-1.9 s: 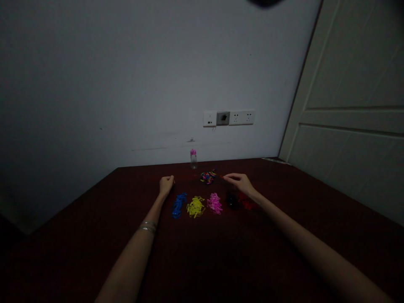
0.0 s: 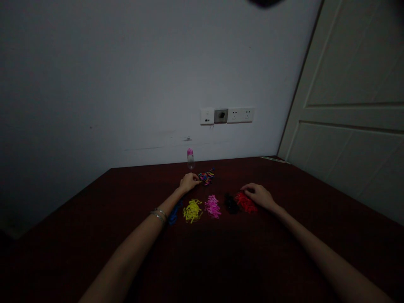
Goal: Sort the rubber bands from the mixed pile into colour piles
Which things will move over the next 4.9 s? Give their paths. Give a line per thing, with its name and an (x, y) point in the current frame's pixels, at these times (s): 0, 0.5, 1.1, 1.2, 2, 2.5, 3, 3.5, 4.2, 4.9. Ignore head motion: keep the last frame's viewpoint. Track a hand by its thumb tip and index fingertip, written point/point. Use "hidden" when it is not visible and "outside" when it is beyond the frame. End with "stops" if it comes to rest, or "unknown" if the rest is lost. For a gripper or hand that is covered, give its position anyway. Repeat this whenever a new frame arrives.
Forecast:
left hand: (200, 182)/(199, 181) (201, 181)/(199, 181) (197, 175)/(196, 176) (196, 176)/(195, 177) (191, 184)/(189, 188) (176, 175)/(178, 180) stops
right hand: (245, 191)/(241, 190) (245, 191)/(241, 190) (246, 191)/(242, 190) (246, 191)/(242, 190) (246, 191)/(242, 189) (246, 189)/(242, 188) (230, 181)/(226, 180) (212, 183)/(208, 183) (209, 181)/(208, 181) (215, 167)/(214, 168)

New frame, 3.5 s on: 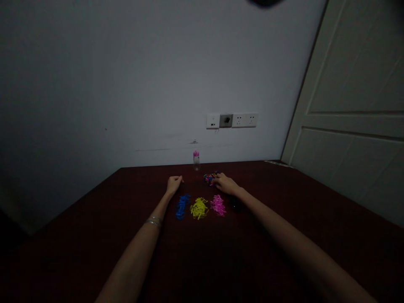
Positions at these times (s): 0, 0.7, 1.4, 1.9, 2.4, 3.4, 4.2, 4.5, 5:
pink rubber band: hidden hidden (219, 167) (217, 177) (217, 176) (215, 173) (218, 170) (219, 174) (220, 197)
left hand: (182, 177)/(183, 183) (182, 177)/(183, 182) (181, 177)/(183, 182) (182, 177)/(183, 182) (181, 177)/(183, 183) (209, 183)/(208, 182) (186, 177)/(187, 179) (182, 176)/(184, 179) (201, 180)/(201, 182)
right hand: (216, 185)/(212, 185) (213, 182)/(213, 183) (219, 169)/(219, 170) (217, 178)/(217, 180) (216, 178)/(217, 180) (215, 175)/(215, 176) (219, 171)/(219, 172) (220, 175)/(219, 176) (221, 196)/(220, 197)

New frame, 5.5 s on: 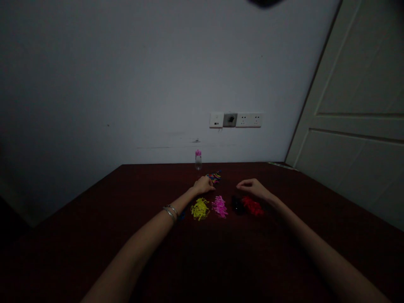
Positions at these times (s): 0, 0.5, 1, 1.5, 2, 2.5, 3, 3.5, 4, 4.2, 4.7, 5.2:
pink rubber band: hidden (214, 190) (212, 175) (213, 171) (227, 193) hidden hidden hidden hidden hidden hidden hidden
left hand: (214, 189)/(213, 189) (212, 190)/(213, 190) (213, 176)/(211, 179) (214, 172)/(210, 175) (227, 193)/(228, 194) (219, 183)/(218, 186) (177, 171)/(179, 176) stops
right hand: (238, 188)/(237, 189) (251, 184)/(250, 184) (250, 183)/(250, 184) (250, 184)/(249, 184) (250, 185)/(249, 185) (249, 186)/(248, 187) (249, 186)/(248, 186) (236, 183)/(233, 182) (215, 185)/(211, 183) (214, 185)/(211, 183) (217, 172)/(216, 169) (227, 170)/(224, 168)

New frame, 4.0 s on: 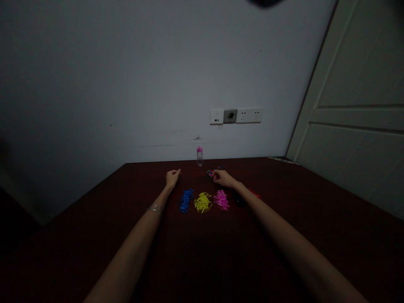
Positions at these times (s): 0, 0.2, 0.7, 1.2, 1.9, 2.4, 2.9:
black rubber band: hidden hidden (217, 164) (224, 165) (235, 187) hidden hidden
red rubber band: hidden hidden hidden hidden hidden (253, 183) (248, 190)
left hand: (180, 170)/(181, 175) (180, 170)/(181, 175) (180, 169)/(180, 175) (180, 169)/(180, 175) (180, 170)/(180, 175) (182, 171)/(182, 175) (195, 173)/(195, 176)
right hand: (217, 181)/(212, 179) (216, 180)/(212, 179) (218, 168)/(217, 165) (228, 165)/(225, 163) (240, 190)/(236, 186) (254, 183)/(251, 182) (252, 188)/(248, 191)

